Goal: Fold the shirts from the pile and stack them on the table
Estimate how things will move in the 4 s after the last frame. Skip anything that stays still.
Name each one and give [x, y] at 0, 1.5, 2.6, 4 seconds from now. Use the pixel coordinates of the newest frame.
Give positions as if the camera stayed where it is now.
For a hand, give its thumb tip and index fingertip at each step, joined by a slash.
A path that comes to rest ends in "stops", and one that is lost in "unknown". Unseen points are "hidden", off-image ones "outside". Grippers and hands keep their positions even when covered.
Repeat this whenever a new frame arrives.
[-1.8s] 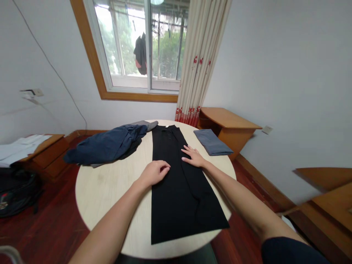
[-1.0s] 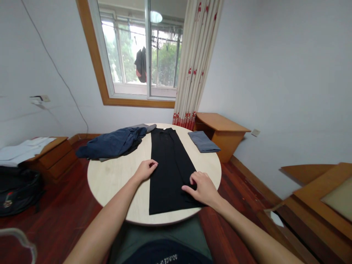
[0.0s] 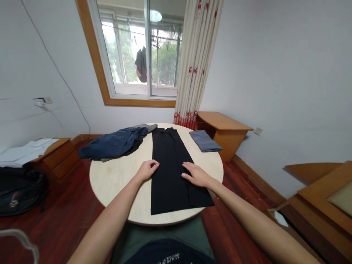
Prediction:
right hand: [182, 174]/[181, 165] [184, 176]/[185, 178] [176, 158]/[178, 152] [177, 173]/[177, 166]

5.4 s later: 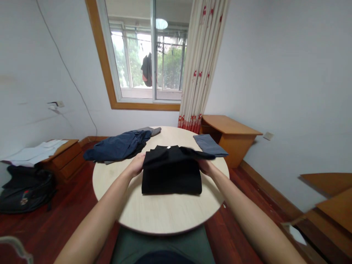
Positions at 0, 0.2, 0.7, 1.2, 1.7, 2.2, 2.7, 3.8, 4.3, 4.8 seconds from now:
left hand: [156, 159]/[155, 163] [155, 161]/[152, 166] [155, 154]/[150, 157] [156, 149]/[155, 150] [154, 144]/[153, 145] [154, 144]/[153, 143] [154, 145]/[153, 144] [163, 180]/[164, 170] [159, 180]/[159, 170] [168, 156]/[167, 149]

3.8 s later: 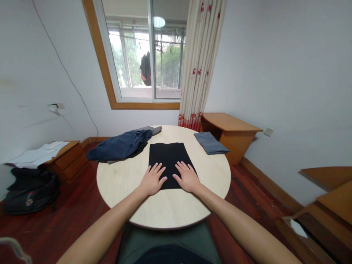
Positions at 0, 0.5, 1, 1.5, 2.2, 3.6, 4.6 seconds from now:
black shirt: [170, 164] [170, 164] [170, 164] [170, 164] [170, 164] [168, 155] [169, 155]
left hand: [166, 177]/[166, 168] [162, 177]/[161, 168] [170, 153]/[168, 147] [166, 151]/[163, 145] [156, 154]/[156, 150] [155, 162]/[156, 162] [154, 151]/[153, 156]
right hand: [174, 174]/[174, 165] [186, 173]/[187, 164] [168, 150]/[168, 145] [172, 148]/[174, 144] [184, 148]/[184, 146] [187, 158]/[185, 157] [185, 151]/[189, 156]

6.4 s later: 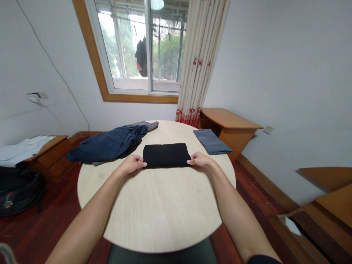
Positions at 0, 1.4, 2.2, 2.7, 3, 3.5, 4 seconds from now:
black shirt: [166, 155] [167, 163] stops
left hand: [149, 165]/[140, 166] [149, 154]/[141, 163] [148, 151]/[147, 150] [148, 151]/[147, 150] [168, 165]/[168, 158] [164, 163]/[161, 155] [157, 160]/[153, 152]
right hand: [185, 164]/[194, 163] [184, 153]/[192, 160] [182, 150]/[182, 144] [183, 150]/[183, 145] [167, 156]/[167, 146] [164, 160]/[166, 153] [175, 154]/[178, 149]

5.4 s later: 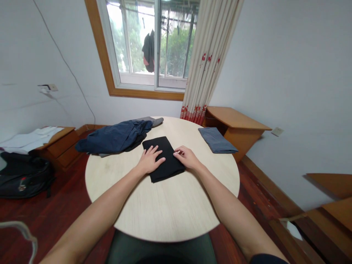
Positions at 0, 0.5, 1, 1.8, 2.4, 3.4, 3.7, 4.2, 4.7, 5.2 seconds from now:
black shirt: [164, 158] [162, 156] [168, 172] [170, 175] [171, 175] [163, 172] [162, 165] [162, 166] [164, 164] [215, 139]
left hand: [165, 159]/[162, 151] [153, 151]/[147, 144] [168, 168]/[168, 154] [166, 163]/[165, 157] [167, 159]/[166, 154] [164, 151]/[164, 144] [160, 146]/[158, 139] [155, 143]/[155, 141] [156, 144]/[156, 140] [161, 149]/[162, 147]
right hand: [175, 154]/[174, 153] [174, 158]/[175, 157] [178, 151]/[179, 153] [180, 151]/[183, 152] [181, 153]/[185, 152] [175, 151]/[174, 147] [174, 147]/[169, 152] [172, 149]/[170, 146] [174, 147]/[173, 142] [227, 125]/[226, 122]

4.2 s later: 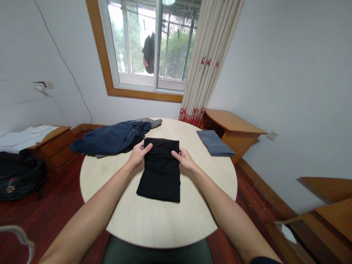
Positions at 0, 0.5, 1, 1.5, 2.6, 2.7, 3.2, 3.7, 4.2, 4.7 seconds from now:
black shirt: [161, 169] [163, 167] [214, 142] [218, 139] stops
left hand: [154, 144]/[154, 143] [155, 145]/[155, 142] [159, 151]/[161, 149] [161, 155]/[162, 153] [166, 162]/[167, 162] [167, 163]/[168, 162] [169, 165]/[169, 166] [157, 144]/[156, 147] [131, 137]/[133, 140] [128, 143]/[126, 141]
right hand: [171, 152]/[169, 148] [173, 149]/[172, 144] [227, 129]/[225, 125] [221, 122]/[224, 121] [207, 151]/[209, 143] [207, 150]/[208, 142] [206, 148]/[207, 140] [184, 153]/[185, 146] [186, 155]/[185, 152] [186, 155]/[186, 153]

